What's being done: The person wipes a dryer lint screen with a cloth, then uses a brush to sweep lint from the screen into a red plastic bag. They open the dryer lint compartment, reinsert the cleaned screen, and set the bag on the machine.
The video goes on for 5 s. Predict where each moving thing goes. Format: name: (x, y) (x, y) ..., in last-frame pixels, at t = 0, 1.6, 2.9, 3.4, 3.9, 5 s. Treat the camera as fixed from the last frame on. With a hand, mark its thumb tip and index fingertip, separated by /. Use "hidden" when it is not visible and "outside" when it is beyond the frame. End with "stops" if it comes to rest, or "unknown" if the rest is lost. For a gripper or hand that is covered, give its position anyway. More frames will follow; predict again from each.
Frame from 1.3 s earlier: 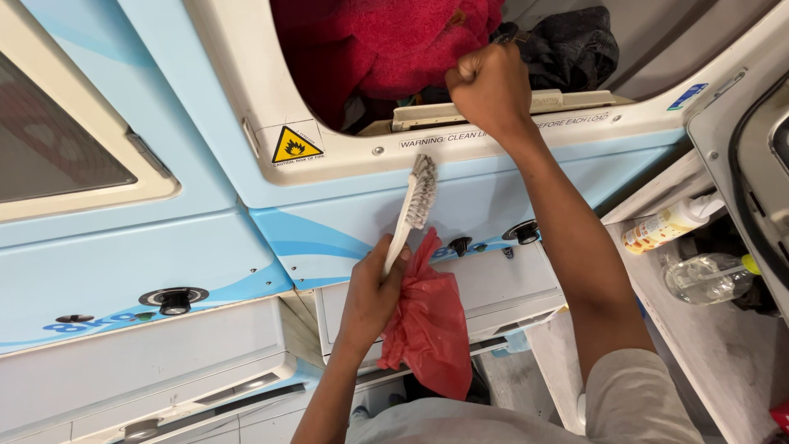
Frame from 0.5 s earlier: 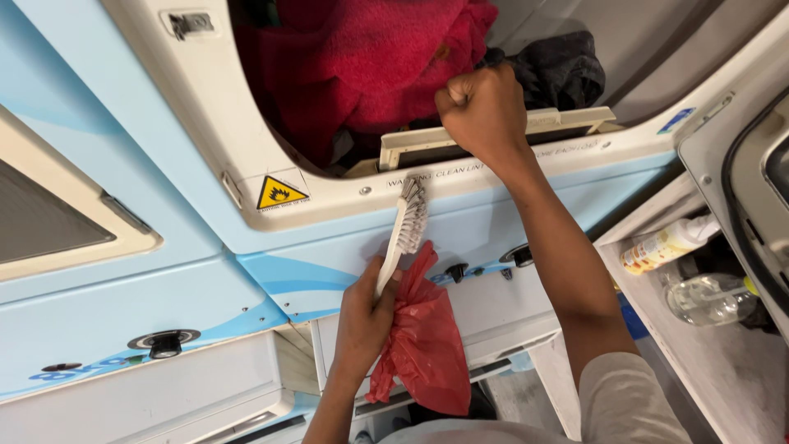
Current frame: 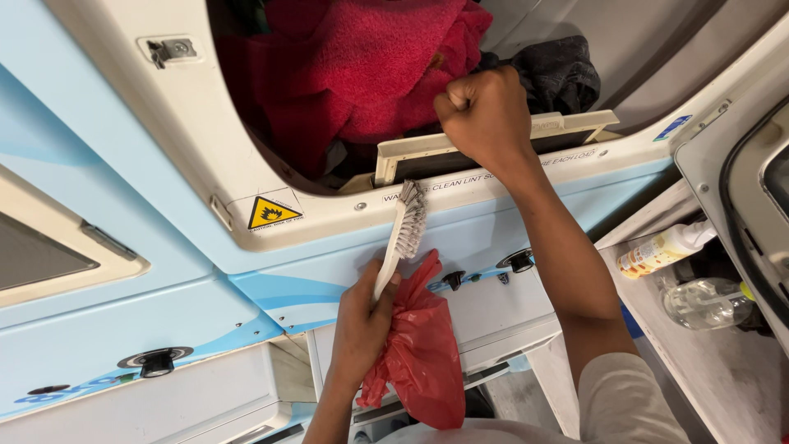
cream-framed mesh lint screen: (493, 147) (505, 144) hidden hidden (530, 225) (436, 291)
white long-handled brush: (391, 259) (366, 261) (367, 261) (366, 261) (304, 289) (302, 349)
red plastic bag: (422, 349) (397, 345) (394, 343) (393, 344) (371, 364) (354, 365)
left hand: (396, 276)/(392, 264) (374, 269)/(374, 256) (372, 271)/(377, 251) (374, 271)/(380, 251) (322, 289)/(317, 302) (314, 352)/(314, 351)
right hand: (452, 97)/(470, 121) (458, 85)/(483, 111) unknown

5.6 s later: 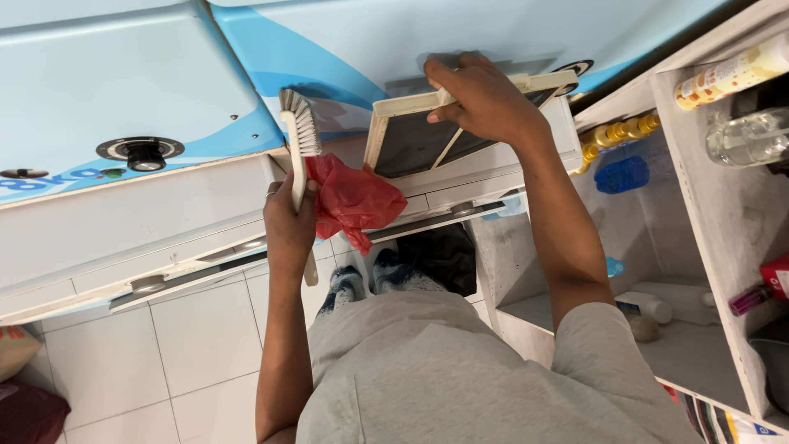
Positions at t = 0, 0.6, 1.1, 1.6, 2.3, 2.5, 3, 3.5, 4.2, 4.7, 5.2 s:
cream-framed mesh lint screen: (456, 126) (442, 116) (435, 107) (434, 101) (442, 108) (449, 109) (456, 108) (452, 93) stops
white long-handled brush: (298, 175) (309, 169) (313, 166) (314, 167) (314, 173) (314, 174) (316, 176) (306, 175) (216, 191) (223, 191) (267, 186)
red plastic bag: (355, 200) (358, 196) (360, 192) (363, 190) (361, 197) (363, 199) (365, 198) (348, 192) (307, 187) (317, 201) (329, 181)
left hand: (313, 180)/(310, 186) (321, 178)/(318, 172) (326, 172)/(322, 168) (325, 172)/(323, 171) (326, 180)/(323, 175) (326, 182)/(324, 178) (328, 183)/(325, 180) (321, 177)/(322, 179) (241, 204)/(240, 194) (246, 203)/(247, 202) (294, 194)/(274, 182)
right hand: (429, 121)/(435, 85) (434, 91)/(431, 65) (415, 89)/(423, 54) (419, 87)/(432, 49) (433, 94)/(447, 58) (443, 95)/(461, 58) (452, 98)/(477, 58) (362, 191)/(359, 161) (351, 150)/(358, 146) (349, 154)/(349, 149) (364, 136)/(365, 132)

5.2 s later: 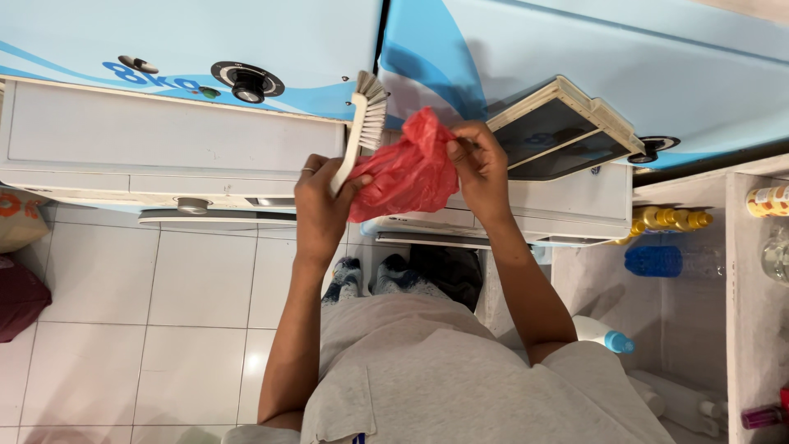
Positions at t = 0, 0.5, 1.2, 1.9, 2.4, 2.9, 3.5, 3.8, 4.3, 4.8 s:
white long-handled brush: (349, 158) (325, 159) (390, 167) (541, 166) (547, 160) (573, 184) (573, 175) (573, 206) (600, 204) (576, 229)
red plastic bag: (404, 173) (409, 182) (447, 180) (429, 174) (437, 182) (451, 178) (463, 180) (464, 191) (462, 198) (468, 191)
left hand: (370, 173)/(356, 156) (333, 164)/(317, 161) (382, 198)/(362, 154) (364, 165)/(348, 171) (374, 174)/(357, 161) (385, 165)/(381, 174) (402, 183)/(399, 180) (362, 164)/(378, 160) (361, 165)/(380, 165) (353, 137)/(379, 134)
right hand: (451, 144)/(452, 140) (467, 158)/(478, 141) (375, 188)/(378, 181) (506, 142)/(577, 134) (508, 149)/(511, 151) (535, 191)/(555, 154) (531, 169)/(542, 165) (568, 190)/(566, 187) (586, 189)/(568, 192) (579, 211)/(572, 187)

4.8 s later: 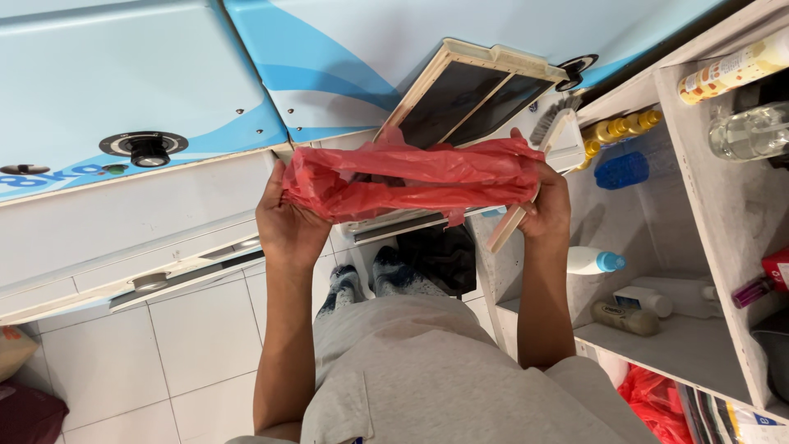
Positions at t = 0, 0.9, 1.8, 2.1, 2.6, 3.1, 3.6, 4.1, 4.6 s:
cream-framed mesh lint screen: (466, 101) (466, 101) (466, 101) (466, 101) (466, 101) (466, 101) (466, 101) (477, 97) (559, 57)
white long-handled brush: (533, 179) (502, 163) (523, 147) (476, 200) (450, 206) (502, 165) (522, 82) (545, 82) (766, 72)
red plastic bag: (413, 179) (405, 195) (427, 187) (416, 214) (411, 196) (421, 175) (434, 177) stops
left hand: (276, 167)/(300, 156) (315, 166)/(339, 169) (352, 192)/(358, 166) (357, 195)/(369, 167) (359, 205)/(359, 154) (345, 213)/(343, 150) (357, 211)/(350, 146) (362, 214)/(351, 148) (367, 200)/(356, 140)
right hand: (530, 160)/(516, 138) (478, 175)/(483, 168) (507, 145)/(510, 132) (466, 197)/(466, 182) (439, 211)/(435, 184) (498, 176)/(491, 140) (518, 88)/(526, 53) (527, 90)/(549, 65) (702, 75)/(722, 36)

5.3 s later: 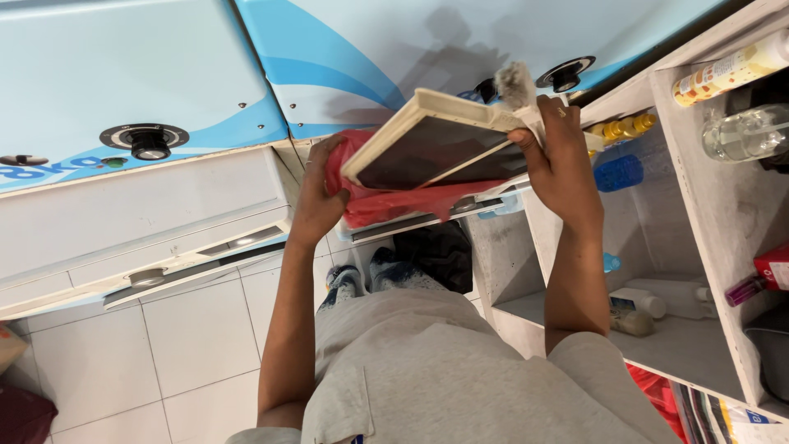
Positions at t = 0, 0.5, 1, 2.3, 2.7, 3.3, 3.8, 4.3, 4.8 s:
cream-framed mesh lint screen: (456, 146) (441, 154) (421, 187) (398, 213) (395, 225) (395, 216) (395, 220) (398, 213) (394, 222)
white long-handled brush: (533, 121) (445, 148) (410, 200) (437, 175) (399, 195) (420, 170) (390, 180) (423, 167) (424, 202)
red plastic bag: (401, 195) (393, 186) (389, 147) (382, 158) stops
left hand: (342, 191)/(344, 136) (364, 188)/(357, 134) (349, 179)/(324, 142) (325, 195)/(318, 143) (329, 192)/(315, 138) (333, 192)/(319, 141) (323, 188)/(306, 144) (325, 187)/(311, 144) (327, 188)/(303, 143)
right hand: (510, 129)/(531, 98) (466, 160)/(453, 127) (439, 200)/(415, 170) (433, 177)/(431, 164) (401, 199)/(393, 188) (414, 170)/(413, 162) (391, 185)/(388, 174) (419, 169)/(418, 158) (425, 205)/(419, 199)

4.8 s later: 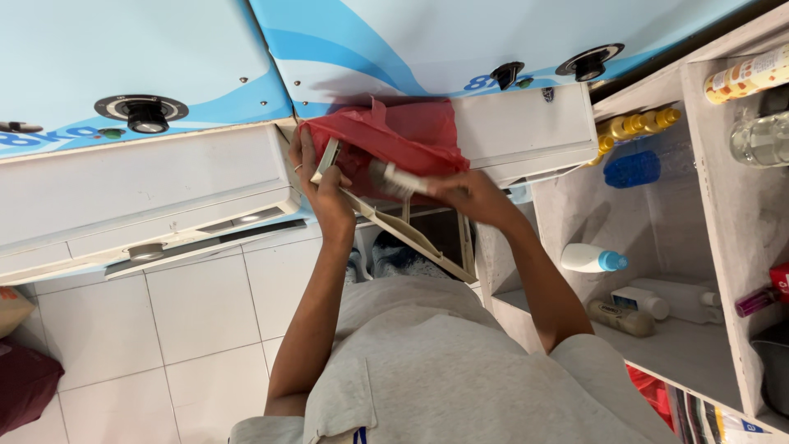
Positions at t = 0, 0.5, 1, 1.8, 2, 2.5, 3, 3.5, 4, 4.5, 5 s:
cream-framed mesh lint screen: (399, 210) (400, 199) (403, 195) (406, 198) (408, 196) (407, 195) (404, 199) (382, 207) (378, 182) (360, 206) (357, 168)
white long-handled brush: (432, 189) (405, 141) (424, 145) (446, 150) (449, 156) (485, 174) (474, 165) (520, 164) (494, 183) (485, 177) (476, 159)
red plastic bag: (392, 142) (383, 135) (388, 129) (388, 133) (389, 134) (388, 133) (386, 140) (402, 152) (382, 203) (392, 163) (381, 192)
left hand: (333, 170)/(309, 122) (344, 167)/(326, 110) (341, 172)/(320, 114) (342, 172)/(320, 121) (346, 167)/(321, 115) (346, 162)/(311, 123) (340, 156)/(337, 154) (261, 133)/(289, 134) (249, 109)/(264, 117) (187, 139)/(231, 141) (193, 141)/(240, 134)
right hand: (432, 192)/(427, 186) (404, 146)/(401, 135) (421, 151)/(414, 135) (441, 155)/(438, 144) (449, 158)/(449, 155) (474, 175)/(477, 167) (463, 175)/(466, 164) (489, 177)/(495, 177) (486, 186)/(485, 195) (477, 187)/(484, 186) (480, 191)/(484, 164)

